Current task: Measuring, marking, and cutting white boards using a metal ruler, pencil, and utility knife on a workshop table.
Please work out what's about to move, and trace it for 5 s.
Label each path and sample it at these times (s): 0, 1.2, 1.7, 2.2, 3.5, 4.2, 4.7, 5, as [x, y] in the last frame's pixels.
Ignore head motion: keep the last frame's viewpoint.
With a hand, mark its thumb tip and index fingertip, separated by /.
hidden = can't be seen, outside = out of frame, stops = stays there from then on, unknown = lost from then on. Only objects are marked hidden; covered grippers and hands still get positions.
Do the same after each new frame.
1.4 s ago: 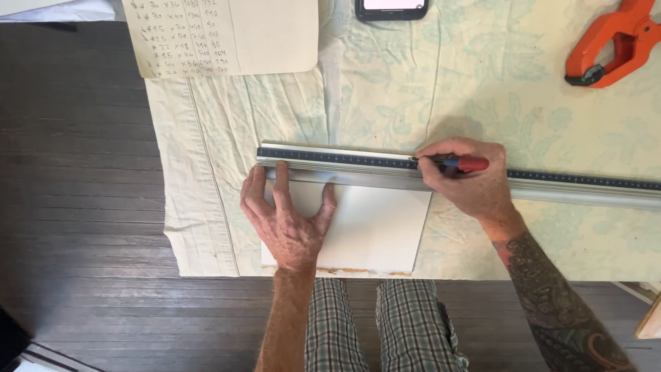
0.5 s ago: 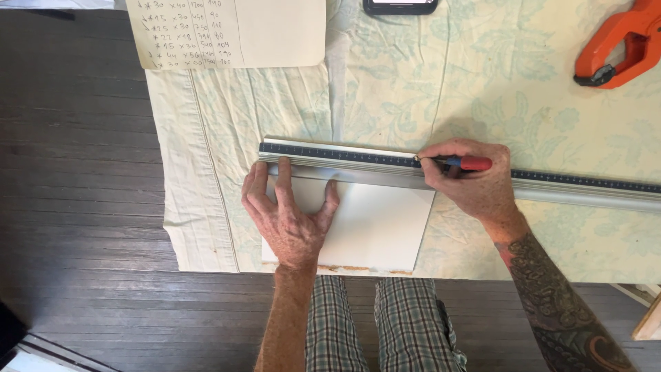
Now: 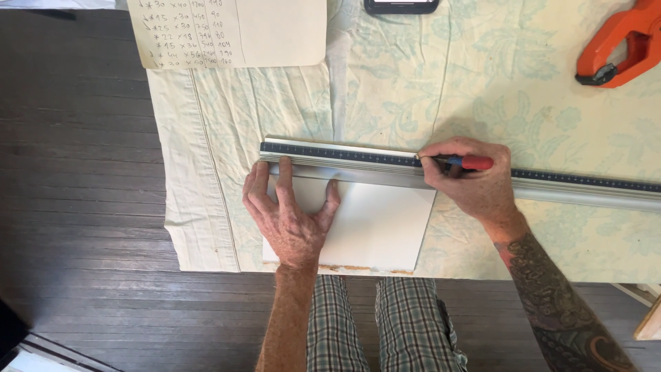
white board: [354, 213] [359, 166] [352, 144] stops
long metal ruler: [456, 177] [442, 188] [423, 192] [419, 183] [422, 173] [453, 174] stops
red and blue pencil: [461, 161] [521, 217] [496, 213] [505, 203] [502, 197] [528, 192] [461, 164] [457, 161]
left hand: [339, 181]/[287, 156] [380, 243]/[381, 200] [353, 202]/[369, 194] [350, 185]/[367, 176] [352, 179]/[365, 166] [358, 179]/[369, 163] [364, 181]/[374, 162] [366, 183]/[375, 162]
right hand: [416, 157]/[422, 154] [493, 218]/[491, 204] [468, 211]/[469, 199] [474, 205]/[475, 183] [474, 196]/[474, 179] [506, 172]/[482, 161] [426, 160]/[425, 147] [423, 160]/[424, 143]

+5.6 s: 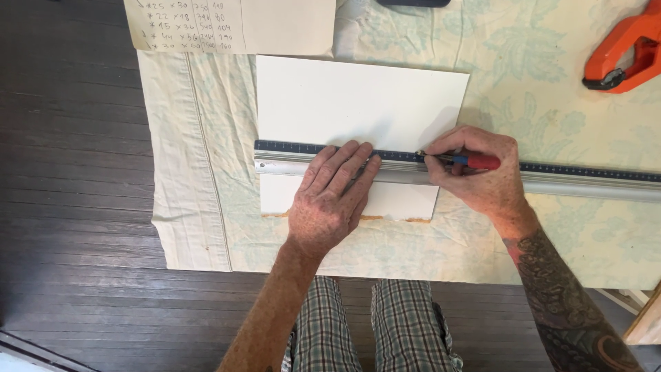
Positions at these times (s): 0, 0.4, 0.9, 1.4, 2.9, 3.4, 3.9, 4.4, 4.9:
long metal ruler: [456, 173] [455, 173] [455, 173] [430, 202] [446, 230] [452, 229] [431, 228] [423, 228] [451, 230]
red and blue pencil: [463, 160] [463, 158] [533, 157] [522, 223] [509, 257] [506, 255] [506, 255] [507, 253] [479, 239]
left hand: [370, 181]/[381, 160] [370, 181]/[381, 161] [366, 176]/[378, 160] [356, 209]/[364, 196] [355, 232]/[363, 221] [358, 233]/[362, 220] [356, 233]/[359, 223] [352, 230]/[355, 224] [360, 230]/[364, 219]
right hand: [424, 160]/[427, 149] [424, 159]/[428, 147] [501, 136]/[487, 129] [486, 227]/[491, 204] [474, 250]/[481, 238] [476, 249]/[479, 236] [474, 251]/[480, 235] [475, 248]/[481, 231] [447, 231]/[449, 220]

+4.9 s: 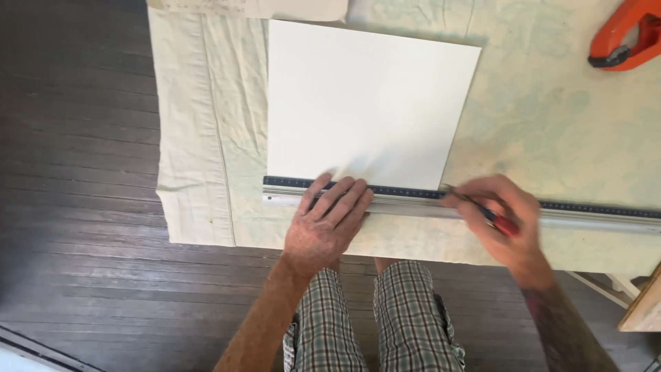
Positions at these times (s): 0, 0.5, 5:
white board: [364, 122] [364, 122] outside
long metal ruler: [460, 205] [461, 205] outside
red and blue pencil: [487, 214] [456, 202] [501, 89]
left hand: [367, 207]/[372, 194] [370, 210]/[375, 193] [600, 317]/[585, 329]
right hand: [456, 206]/[458, 195] [422, 197]/[423, 185] outside

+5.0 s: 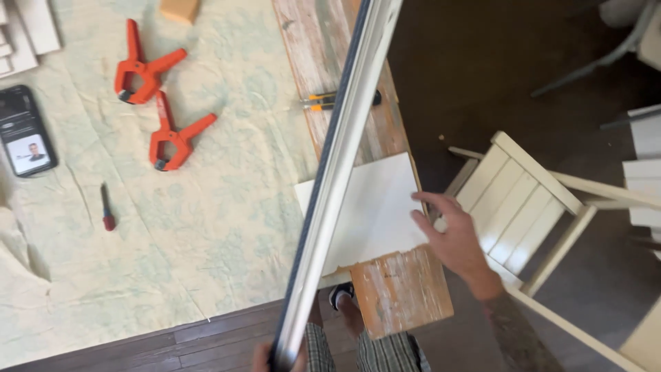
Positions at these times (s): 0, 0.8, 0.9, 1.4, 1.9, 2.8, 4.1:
long metal ruler: [339, 165] [300, 160] [300, 159] [313, 159] [369, 177] [377, 185] [383, 159]
yellow and black utility knife: [336, 100] [442, 192] [440, 201] [439, 196] [434, 325] [436, 325] [264, 261]
orange spring clamp: [174, 137] [174, 137] [174, 137] [174, 137] [174, 137] [174, 137] [429, 309]
left hand: [305, 336]/[289, 352] [326, 253]/[307, 254] [329, 249]/[310, 256] [334, 239]/[313, 240] [408, 240]/[389, 246] [405, 230]/[396, 191] [382, 293]/[373, 229]
right hand: [415, 213]/[413, 197] [421, 210]/[430, 199] [421, 215]/[425, 206] [423, 206]/[425, 198] [409, 337]/[418, 320] [422, 329]/[434, 319] [414, 334]/[426, 294]

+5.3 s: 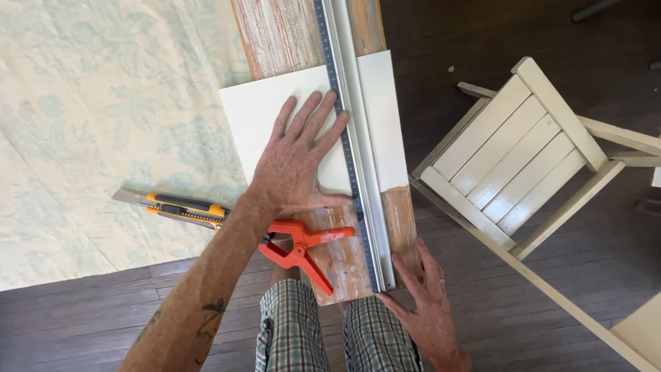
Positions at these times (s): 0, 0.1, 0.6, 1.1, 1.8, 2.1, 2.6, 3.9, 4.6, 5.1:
orange spring clamp: [299, 248] [299, 248] [299, 248] [299, 248] [299, 248] [299, 248] [299, 248] [299, 248] [328, 333] [355, 326]
left hand: [356, 210]/[347, 113] [356, 210]/[346, 114] [354, 207]/[350, 124] [354, 206]/[352, 128] [356, 203]/[352, 127] [361, 206]/[350, 126] [360, 205]/[351, 125] [359, 205]/[351, 125] [361, 202]/[354, 123] [366, 198]/[360, 122]
right hand: [379, 296]/[393, 257] [379, 298]/[393, 260] [384, 299]/[394, 263] [388, 297]/[395, 265] [389, 296]/[395, 266] [389, 296]/[394, 266] [390, 293]/[394, 265] [388, 295]/[394, 264] [330, 357]/[346, 300] unknown

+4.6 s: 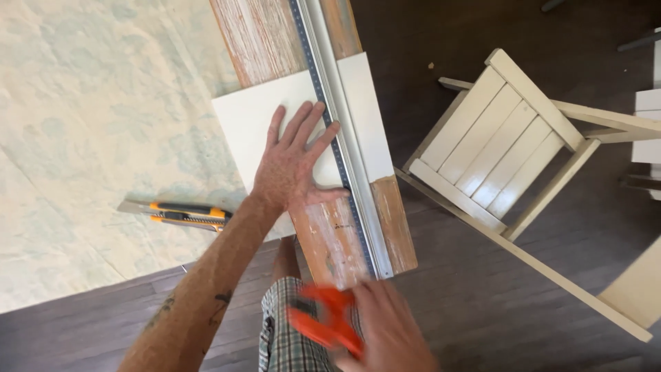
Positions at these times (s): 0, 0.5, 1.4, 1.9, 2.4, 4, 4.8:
long metal ruler: [343, 136] [348, 145] [349, 158] [343, 142] [327, 53] [325, 64] [332, 93]
orange spring clamp: [328, 318] [354, 312] [387, 305] [381, 286] [366, 263] stops
left hand: [350, 195]/[338, 123] [355, 191]/[343, 121] [352, 196]/[337, 121] [350, 200]/[339, 124] [355, 198]/[345, 123] [361, 144]/[333, 99] [350, 125]/[333, 92]

